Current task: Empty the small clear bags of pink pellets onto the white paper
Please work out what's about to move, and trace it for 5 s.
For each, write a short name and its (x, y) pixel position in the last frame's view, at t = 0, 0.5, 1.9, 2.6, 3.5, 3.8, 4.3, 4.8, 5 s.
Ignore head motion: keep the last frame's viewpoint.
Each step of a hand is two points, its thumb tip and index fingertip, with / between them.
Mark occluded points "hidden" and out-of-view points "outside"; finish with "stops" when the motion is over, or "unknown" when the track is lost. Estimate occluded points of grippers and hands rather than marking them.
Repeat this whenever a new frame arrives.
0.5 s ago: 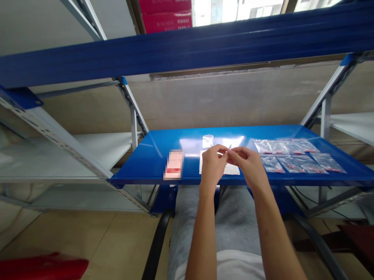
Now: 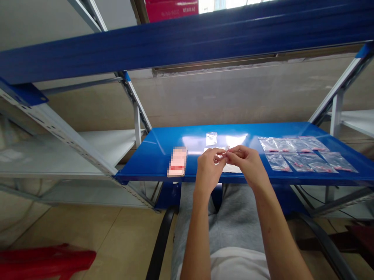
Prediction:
small clear zip bag: (225, 155) (225, 155) (224, 157) (224, 154) (227, 155) (229, 155) (229, 147) stops
left hand: (226, 158)/(228, 152) (223, 158)/(228, 152) (220, 155)/(227, 155) (222, 156)/(227, 149) (223, 159)/(223, 152) (219, 158)/(221, 152) (234, 157)/(223, 140) (230, 155)/(220, 142) (230, 155)/(221, 143)
right hand: (224, 153)/(227, 154) (223, 154)/(226, 156) (225, 155)/(225, 160) (226, 155)/(229, 163) (231, 154)/(232, 158) (236, 152)/(237, 155) (232, 142)/(232, 146) (227, 146)/(228, 145) (227, 146)/(228, 143)

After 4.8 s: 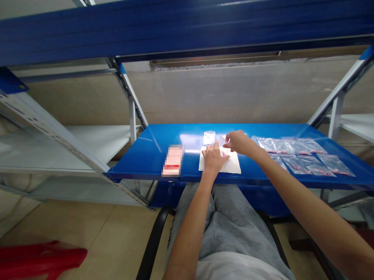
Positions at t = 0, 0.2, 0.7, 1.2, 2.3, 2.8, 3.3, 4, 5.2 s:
small clear zip bag: (224, 146) (224, 146) (226, 145) (226, 141) (222, 138) stops
small clear zip bag: (279, 163) (279, 163) (279, 163) (279, 163) (279, 163) (279, 163) (279, 157) (267, 169) (257, 168)
left hand: (228, 155)/(218, 142) (228, 156)/(219, 143) (229, 155)/(219, 141) (227, 152)/(219, 135) (216, 140)/(224, 138) (209, 143)/(213, 144) (228, 143)/(232, 140) (268, 180)/(269, 182) (245, 160)/(248, 164)
right hand: (225, 146)/(226, 146) (225, 146)/(226, 143) (229, 141)/(231, 143) (229, 139)/(230, 132) (226, 141)/(222, 142) (222, 143)/(218, 142) (266, 151)/(262, 149) (269, 174)/(270, 182) (259, 170)/(256, 168)

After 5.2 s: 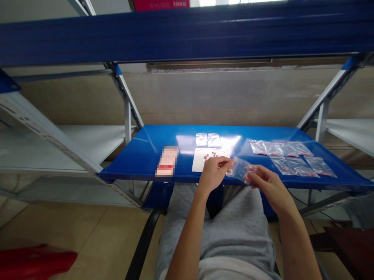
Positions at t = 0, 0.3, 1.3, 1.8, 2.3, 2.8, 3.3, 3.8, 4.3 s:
small clear zip bag: (241, 169) (235, 163) (221, 162) (223, 165) (222, 166) (221, 164) (218, 164) (216, 162) (221, 157)
left hand: (234, 162)/(237, 166) (228, 162)/(230, 164) (224, 159)/(223, 157) (224, 164)/(225, 159) (222, 161)/(225, 160) (210, 159)/(220, 158) (214, 162)/(217, 157) (213, 165)/(212, 157) (203, 161)/(203, 155)
right hand: (247, 171)/(246, 169) (239, 159)/(242, 154) (220, 157)/(222, 160) (224, 159)/(224, 162) (225, 162)/(223, 167) (228, 161)/(229, 169) (223, 160)/(226, 172) (220, 163)/(221, 164) (228, 157)/(230, 159)

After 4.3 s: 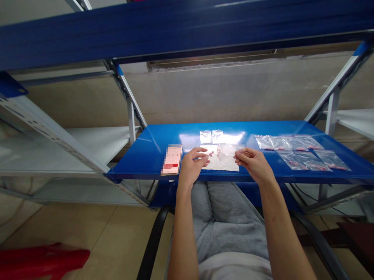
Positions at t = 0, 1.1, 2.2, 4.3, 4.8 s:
small clear zip bag: (228, 152) (229, 144) (229, 143) (232, 136) (232, 136)
left hand: (209, 157)/(209, 152) (233, 155)/(221, 138) (231, 154)/(221, 139) (264, 147)/(263, 145) (255, 149)/(256, 150)
right hand: (235, 153)/(237, 155) (232, 140)/(231, 143) (234, 141)/(235, 145) unknown

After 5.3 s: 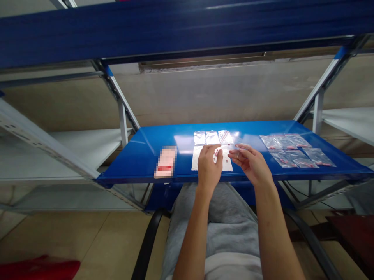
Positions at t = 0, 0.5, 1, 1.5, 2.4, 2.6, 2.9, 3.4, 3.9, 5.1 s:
small clear zip bag: (226, 152) (213, 156) (216, 154) (222, 159) (217, 163) (217, 163) (218, 163) (220, 161) (224, 161) (219, 164)
left hand: (220, 151)/(222, 146) (205, 153)/(208, 155) (209, 153)/(210, 157) (222, 154)/(223, 159) (216, 160)/(218, 163) (215, 160)/(217, 164) (218, 158)/(221, 163) (220, 159)/(221, 163) (222, 159)/(224, 166) (211, 161)/(221, 159)
right hand: (238, 149)/(236, 147) (221, 157)/(218, 156) (223, 152)/(225, 148) (219, 152)/(223, 160) (215, 158)/(219, 165) (215, 158)/(219, 166) (217, 157)/(220, 169) (219, 157)/(224, 168) (222, 156)/(227, 167) (221, 160)/(228, 171)

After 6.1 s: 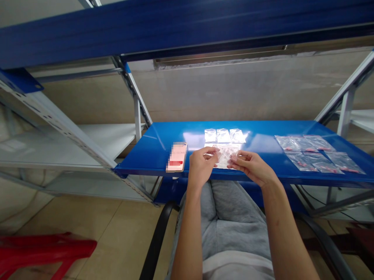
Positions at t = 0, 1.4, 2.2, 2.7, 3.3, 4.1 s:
small clear zip bag: (226, 156) (216, 151) stops
left hand: (219, 155)/(220, 151) (221, 160)/(211, 147) (213, 158)/(213, 154) (213, 158)/(213, 154) (213, 158)/(213, 155) (209, 158)/(213, 155)
right hand: (232, 159)/(232, 159) (224, 144)/(222, 150) (221, 147)/(221, 149) (222, 151)/(220, 146) (226, 147)/(223, 145) (225, 153)/(224, 152)

